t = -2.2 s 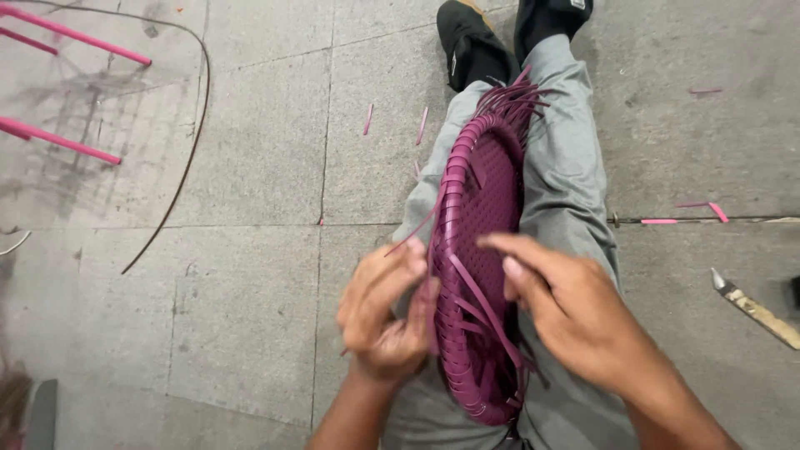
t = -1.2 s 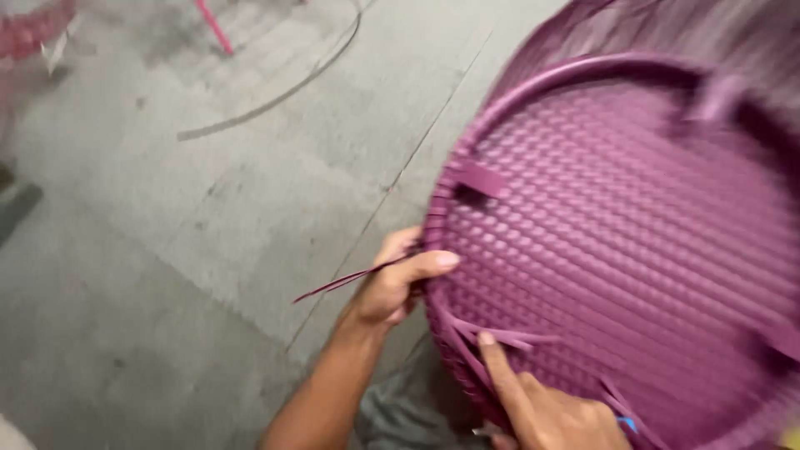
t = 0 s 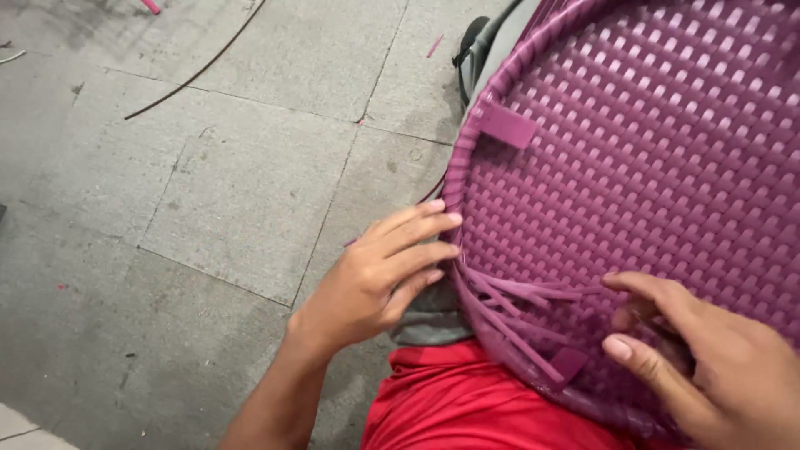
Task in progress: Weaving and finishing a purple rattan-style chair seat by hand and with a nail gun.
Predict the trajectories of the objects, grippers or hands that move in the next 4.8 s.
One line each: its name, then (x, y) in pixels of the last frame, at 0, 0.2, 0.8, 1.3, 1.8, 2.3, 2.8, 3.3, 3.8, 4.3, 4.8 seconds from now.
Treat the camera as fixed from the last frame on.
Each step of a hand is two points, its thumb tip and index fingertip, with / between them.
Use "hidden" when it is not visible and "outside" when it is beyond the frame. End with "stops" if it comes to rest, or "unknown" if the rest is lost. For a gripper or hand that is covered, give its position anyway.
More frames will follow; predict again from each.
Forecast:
round purple woven chair seat: (650, 210) (636, 213) (636, 209) (630, 215) (625, 213) (626, 211) (632, 206) (658, 212) (669, 201) (658, 213) (594, 215)
blue-handled metal weaving awl: hidden hidden (489, 271) (458, 283) (456, 284) (462, 294) (481, 284) (495, 262) hidden hidden hidden
left hand: (438, 275)/(455, 251) (428, 273)/(448, 238) (442, 328)/(465, 314) (418, 308)/(425, 303) (428, 268)/(422, 267) (436, 271)/(423, 265) (420, 279)/(413, 265) (461, 288)/(461, 253) (466, 274)/(475, 258) (435, 272)/(475, 271) (423, 223)/(446, 225)
right hand: (615, 344)/(617, 280) (616, 311)/(591, 282) (519, 287)/(501, 263) (491, 310)/(463, 272) (483, 311)/(457, 278) (475, 304)/(463, 278) (467, 288)/(451, 255) (487, 268)/(505, 267) (507, 273)/(517, 270) (553, 312)/(571, 309) (591, 292)/(625, 281)

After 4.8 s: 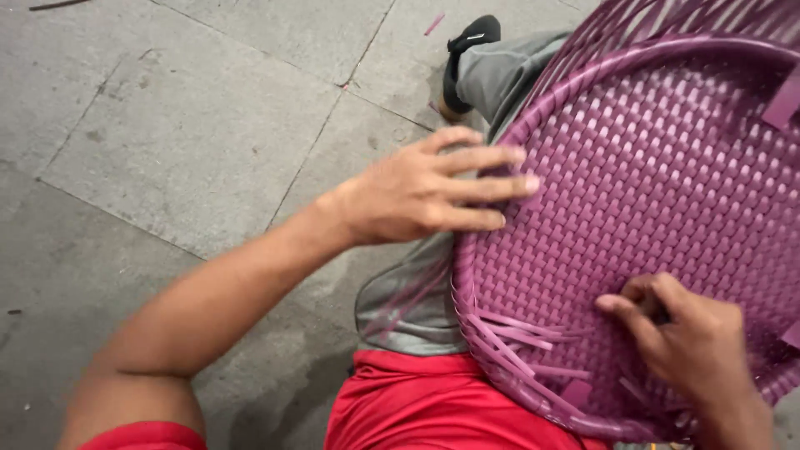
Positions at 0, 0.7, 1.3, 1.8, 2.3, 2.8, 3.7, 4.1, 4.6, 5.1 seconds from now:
round purple woven chair seat: (644, 238) (639, 216) (658, 193) (688, 204) (703, 233) (686, 239) (687, 225) (650, 224) (645, 218) (652, 217)
blue-handled metal weaving awl: hidden (676, 240) (550, 324) (491, 344) (567, 397) outside (572, 332) (553, 324) (547, 318) (547, 317)
left hand: (478, 217)/(502, 222) (447, 262)/(502, 244) (493, 268)/(506, 246) (506, 285)/(552, 287) (511, 299)/(550, 287) (507, 303)/(538, 289) (484, 312)/(504, 299) (457, 371)/(459, 364) (446, 363)/(462, 355) (465, 303)/(450, 308)
right hand: (605, 305)/(635, 298) (621, 267)/(661, 253) (565, 348)/(559, 317) (471, 316)/(479, 305) (526, 398)/(550, 357) (556, 385)/(548, 320) (519, 328)/(521, 313) (504, 319)/(507, 307) (496, 314)/(498, 301) (500, 315)/(499, 300)

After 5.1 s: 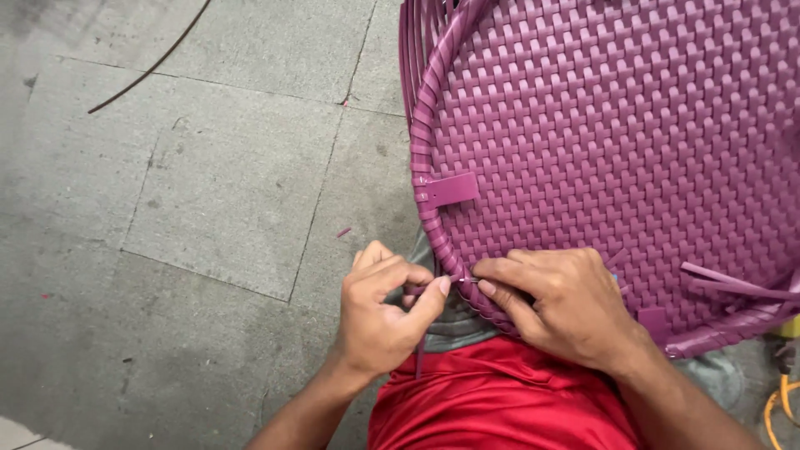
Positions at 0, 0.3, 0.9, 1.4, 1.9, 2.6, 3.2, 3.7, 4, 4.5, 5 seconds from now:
round purple woven chair seat: (612, 150) (615, 149) (613, 146) (626, 147) (628, 132) (599, 160) (606, 156) (621, 139) (617, 139) (615, 145) (600, 150)
blue-handled metal weaving awl: (531, 280) (501, 281) (510, 265) hidden hidden (508, 366) (639, 291) (523, 296) (503, 296) stops
left hand: (444, 284)/(429, 293) (447, 288)/(434, 292) (440, 292)/(429, 283) (463, 298)/(483, 263) (464, 292)/(483, 252) (449, 296)/(461, 269) (445, 301)/(460, 274) (479, 348)/(505, 327) (467, 312)/(443, 322) (458, 303)/(429, 317) (452, 300)/(428, 316)
right hand: (483, 288)/(481, 274) (485, 290)/(476, 271) (498, 288)/(482, 254) (477, 287)/(494, 273) (561, 318)/(597, 312) (511, 375)/(503, 334) (525, 317)/(485, 290) (521, 307)/(489, 284) (514, 305)/(490, 285) (518, 308)/(486, 289) (518, 321)/(468, 287)

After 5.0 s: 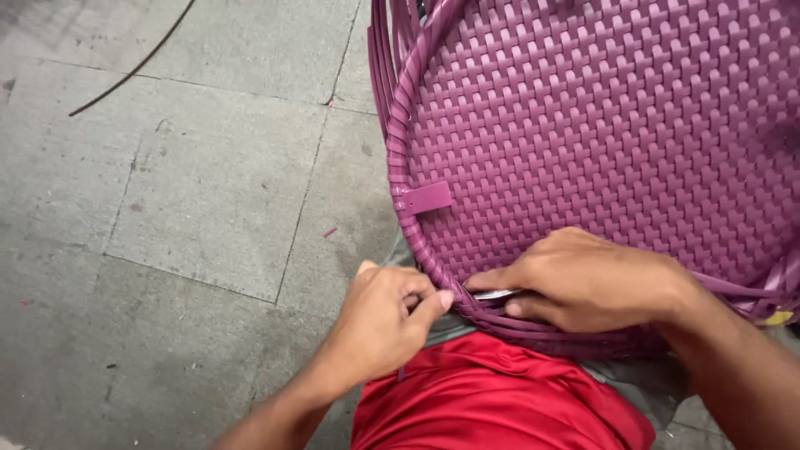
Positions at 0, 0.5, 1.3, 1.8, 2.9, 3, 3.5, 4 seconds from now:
round purple woven chair seat: (594, 144) (610, 128) (580, 140) (580, 139) (586, 133) (593, 133) (635, 144) (649, 85)
blue-handled metal weaving awl: (500, 294) (536, 278) (556, 272) (534, 260) (462, 283) (498, 279) (563, 277) hidden
left hand: (450, 296)/(428, 312) (452, 307)/(443, 309) (445, 284)/(443, 297) (436, 285)/(423, 289) (448, 313)/(427, 291) (429, 300)/(450, 261) (486, 282)/(493, 245) (530, 243)/(542, 217)
right hand: (516, 315)/(468, 283) (503, 289)/(466, 267) (495, 299)/(468, 277) (481, 292)/(459, 281) (460, 294)/(472, 276) (472, 289)/(485, 275) (589, 289)/(591, 271) (543, 268)/(540, 240)

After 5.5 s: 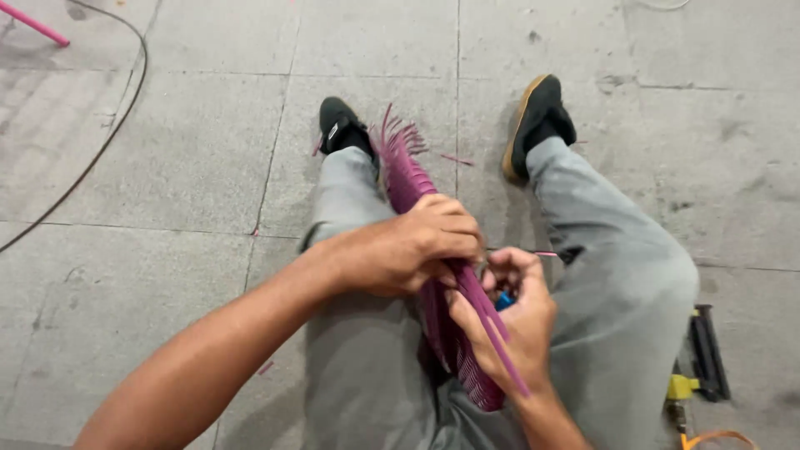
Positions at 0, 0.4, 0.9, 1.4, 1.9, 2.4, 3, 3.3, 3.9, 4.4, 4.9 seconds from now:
round purple woven chair seat: (440, 269) (463, 218) (480, 185) (485, 172) (467, 183) (455, 184) (455, 179) (468, 186) (469, 186) (459, 197) (434, 204)
blue-handled metal weaving awl: (502, 297) (521, 255) (511, 258) (524, 229) (506, 210) (502, 212) (498, 213) (484, 210) hidden hidden hidden
left hand: (446, 285)/(475, 267) (468, 236)/(495, 219) (480, 239)/(499, 206) (491, 195)/(494, 164) (477, 202)/(496, 163) (466, 205)/(485, 164) (461, 212)/(476, 175) (467, 212)/(476, 178) (464, 216)/(489, 189) (469, 225)/(486, 199) (449, 235)/(476, 203)
right hand: (452, 298)/(491, 261) (471, 241)/(512, 230) (528, 275)/(512, 263) (549, 255)/(527, 227) (535, 248)/(524, 207) (506, 228)/(501, 209) (506, 242)/(512, 222) (458, 240)/(498, 227) (462, 231)/(487, 226) (459, 247)/(488, 234) (437, 259)/(468, 234)

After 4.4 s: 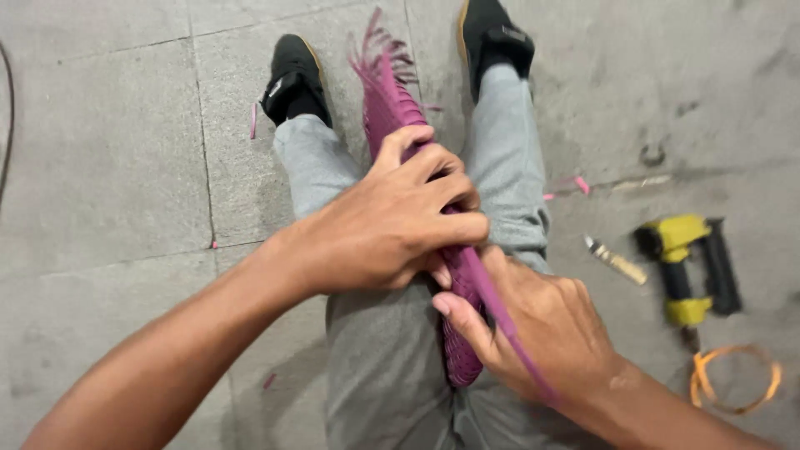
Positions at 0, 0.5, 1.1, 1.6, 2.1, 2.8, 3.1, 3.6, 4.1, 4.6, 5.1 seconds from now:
round purple woven chair seat: (431, 231) (398, 241) (383, 242) (405, 187) (454, 176) (436, 181) (439, 186) (456, 198) (442, 202) (435, 207) (402, 209)
blue-handled metal weaving awl: hidden hidden hidden hidden (657, 288) (619, 284) (464, 224) (495, 246) hidden hidden hidden
left hand: (454, 274)/(474, 238) (428, 287)/(460, 250) (405, 309)/(422, 268) (385, 231)/(386, 228) (468, 259)/(472, 251) (457, 158)/(446, 168) (444, 174)/(426, 171) (462, 223)/(469, 203) (442, 232)/(461, 212) (422, 242)/(465, 219) (393, 301)/(376, 258)
right hand: (445, 307)/(483, 273) (419, 316)/(455, 273) (408, 344)/(442, 270) (451, 323)/(460, 260) (538, 284)/(493, 225) (483, 248)/(469, 212) (475, 237)/(466, 209) (511, 252)/(485, 234) (530, 334)/(556, 335) (543, 395)/(580, 389) (448, 279)/(413, 262)

